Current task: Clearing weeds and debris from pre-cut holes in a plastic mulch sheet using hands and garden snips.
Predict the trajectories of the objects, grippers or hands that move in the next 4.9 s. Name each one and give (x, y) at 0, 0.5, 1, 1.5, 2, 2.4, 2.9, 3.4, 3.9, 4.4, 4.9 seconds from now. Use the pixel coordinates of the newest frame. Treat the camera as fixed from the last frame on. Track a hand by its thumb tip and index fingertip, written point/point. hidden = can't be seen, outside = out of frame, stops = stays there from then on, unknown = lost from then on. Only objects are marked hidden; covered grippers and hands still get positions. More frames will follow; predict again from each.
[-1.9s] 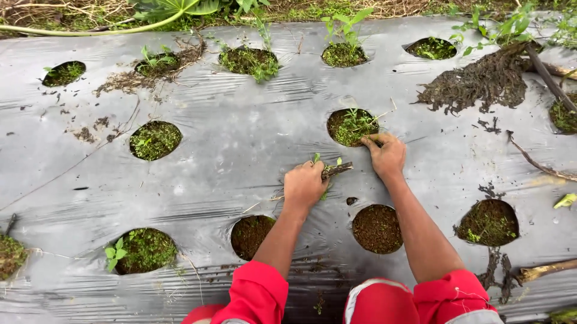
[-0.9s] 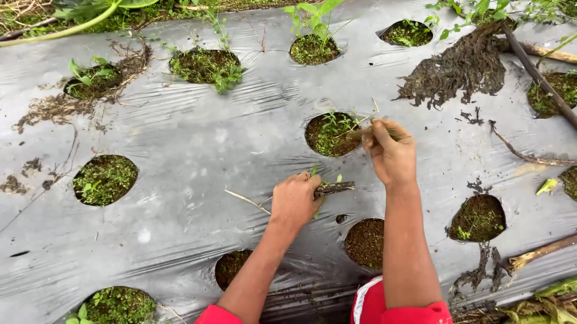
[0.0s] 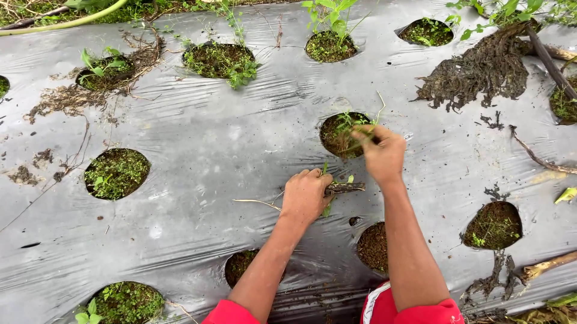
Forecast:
clump of fine grassy weeds: (351, 128) (351, 128) (350, 131) (353, 129) (338, 124) (371, 123) (363, 124) (365, 127) (358, 139) (384, 109) (361, 112)
right hand: (352, 132)/(350, 131) (380, 120)/(380, 121) (349, 149)/(348, 143) (367, 146)/(362, 144) (333, 132)/(339, 120) (359, 131)/(356, 124) (355, 134)/(366, 114) (355, 137)/(350, 129) (350, 158)/(350, 140) (370, 119)/(370, 115) (347, 127)/(354, 113)

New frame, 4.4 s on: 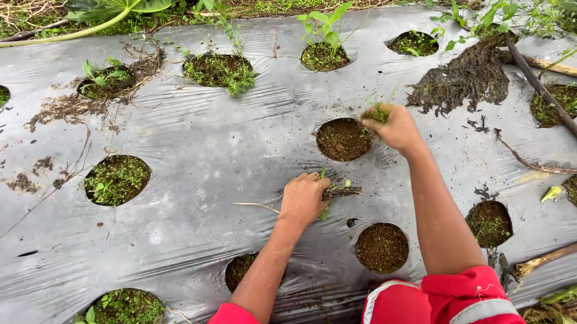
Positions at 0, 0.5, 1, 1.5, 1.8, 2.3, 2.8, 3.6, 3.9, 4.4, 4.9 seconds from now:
bundle of dark sticks and weeds: (330, 193) (329, 192) (329, 192) (314, 184) (318, 213) (254, 210) (221, 220) (108, 216) (130, 198) (79, 239) (82, 262)
clump of fine grassy weeds: (377, 114) (355, 117) (351, 116) (343, 167) (330, 209) (257, 198) (223, 206) hidden hidden hidden hidden
left hand: (328, 202)/(325, 189) (328, 203)/(324, 190) (327, 203)/(324, 189) (333, 184)/(318, 157) (332, 220)/(330, 199) (254, 219)/(252, 204) (221, 233)/(210, 224) (113, 223)/(103, 214) (136, 205)/(123, 206) (87, 248)/(72, 229) (87, 278)/(78, 261)
right hand: (364, 123)/(364, 119) (343, 131)/(349, 118) (339, 124)/(340, 118) (326, 163)/(328, 157) (344, 202)/(333, 182) (292, 194)/(298, 191) (269, 223)/(273, 224) (204, 264)/(206, 251) (164, 320)/(169, 293) (175, 292)/(182, 279) (178, 285)/(177, 257)

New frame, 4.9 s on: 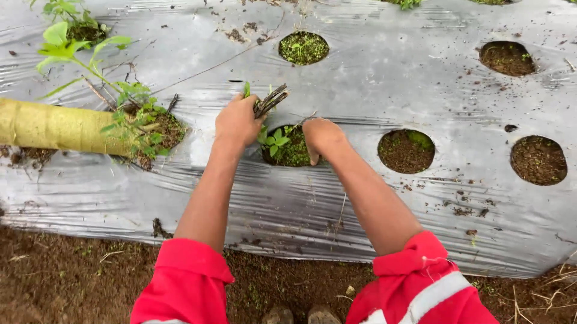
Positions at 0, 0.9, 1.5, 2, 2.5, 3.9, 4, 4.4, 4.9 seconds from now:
bundle of dark sticks and weeds: (263, 105) (274, 106) (275, 105) (276, 106) (271, 87) (264, 104) stops
left hand: (264, 119)/(258, 105) (281, 118)/(269, 117) (279, 116)/(272, 107) (280, 117)/(272, 111) (290, 95)/(285, 95) (271, 118)/(259, 108) (270, 117)/(257, 108) (271, 117)/(257, 113) (270, 117)/(259, 106)
right hand: (314, 161)/(314, 141) (316, 156)/(317, 148) (313, 126)/(313, 122) (309, 137)/(314, 136) (304, 111)/(308, 107) (310, 133)/(307, 134) (315, 147)/(316, 145) (284, 137)/(289, 130) (307, 125)/(307, 125)

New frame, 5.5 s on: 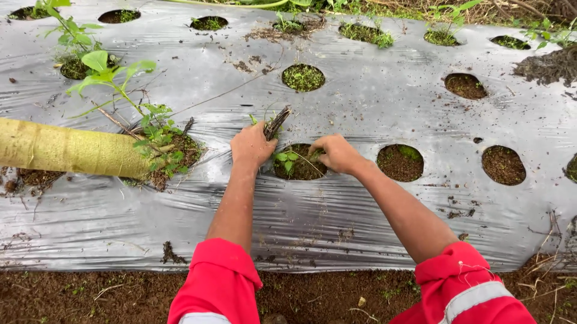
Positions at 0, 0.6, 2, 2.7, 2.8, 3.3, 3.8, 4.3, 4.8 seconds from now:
small broad-leaved weed: (288, 159) (288, 159) (299, 166) (287, 171) (292, 168) (309, 172) (339, 127) (286, 164) (279, 162)
right hand: (319, 158)/(308, 156) (319, 162)/(314, 161) (308, 164)/(295, 163) (296, 171)/(285, 170) (303, 168)/(292, 167) (319, 177)/(301, 166) (325, 145)/(318, 135) (287, 175)/(284, 158) (289, 165)/(280, 161)

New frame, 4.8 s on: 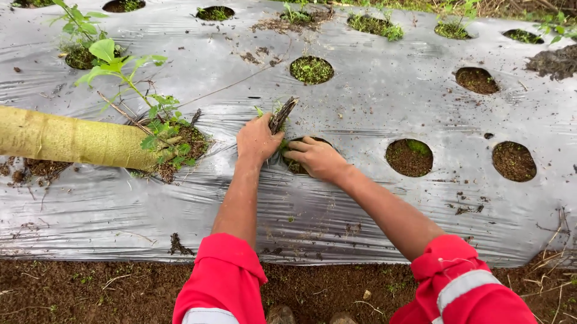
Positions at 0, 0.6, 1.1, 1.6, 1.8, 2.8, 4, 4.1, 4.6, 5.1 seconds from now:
bundle of dark sticks and weeds: (278, 120) (278, 121) (278, 121) (279, 122) (278, 122) (279, 122) (278, 120) (278, 117) (261, 115) (250, 125)
small broad-leaved weed: (288, 155) hidden hidden hidden (315, 162) (321, 147) (292, 160) (291, 155) (288, 121) (259, 120)
left hand: (283, 131)/(273, 117) (283, 133)/(273, 120) (282, 134)/(273, 120) (283, 134)/(274, 120) (282, 136)/(274, 121) (283, 136)/(275, 121) (284, 132)/(273, 116) (285, 130)/(273, 114) (294, 113)/(280, 115) (274, 131)/(263, 130)
right hand: (296, 159)/(287, 154) (310, 154)/(294, 150) (313, 151)/(299, 151) (316, 154)/(310, 150) (323, 169)/(309, 158) (311, 159)/(309, 152) (296, 170)/(287, 152) (294, 168)/(290, 163) (288, 125)/(277, 108) (272, 133)/(279, 114)

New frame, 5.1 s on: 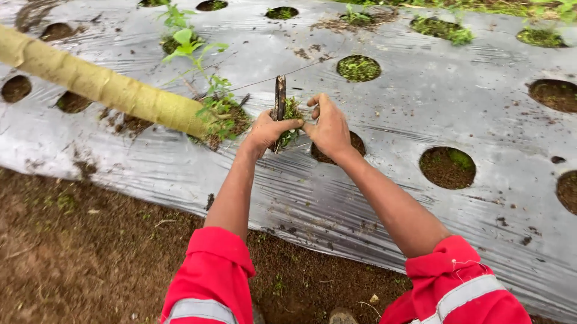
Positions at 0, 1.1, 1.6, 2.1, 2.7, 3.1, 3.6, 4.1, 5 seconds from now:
bundle of dark sticks and weeds: (283, 112) (164, 101) (149, 107) (182, 99) (194, 91) (218, 94) (195, 75) (178, 86) (173, 103)
tall weed with light green leaves: (194, 54) (194, 54) (203, 61) (226, 80) (217, 56) (220, 36) (193, 45) (180, 73) (180, 96)
left hand: (303, 121)/(295, 119) (178, 92)/(167, 96) (165, 108)/(151, 104) (196, 103)/(181, 104) (210, 86)/(195, 93) (242, 82)/(244, 100) (199, 58)/(221, 72) (196, 80)/(187, 93) (186, 115)/(184, 115)
right hand: (301, 122)/(311, 106) (201, 80)/(212, 67) (212, 79)/(215, 84) (239, 104)/(244, 108) (229, 82)/(233, 94) (234, 62)/(236, 78) (220, 67)/(232, 83) (198, 102)/(201, 103) (250, 107)/(247, 109)

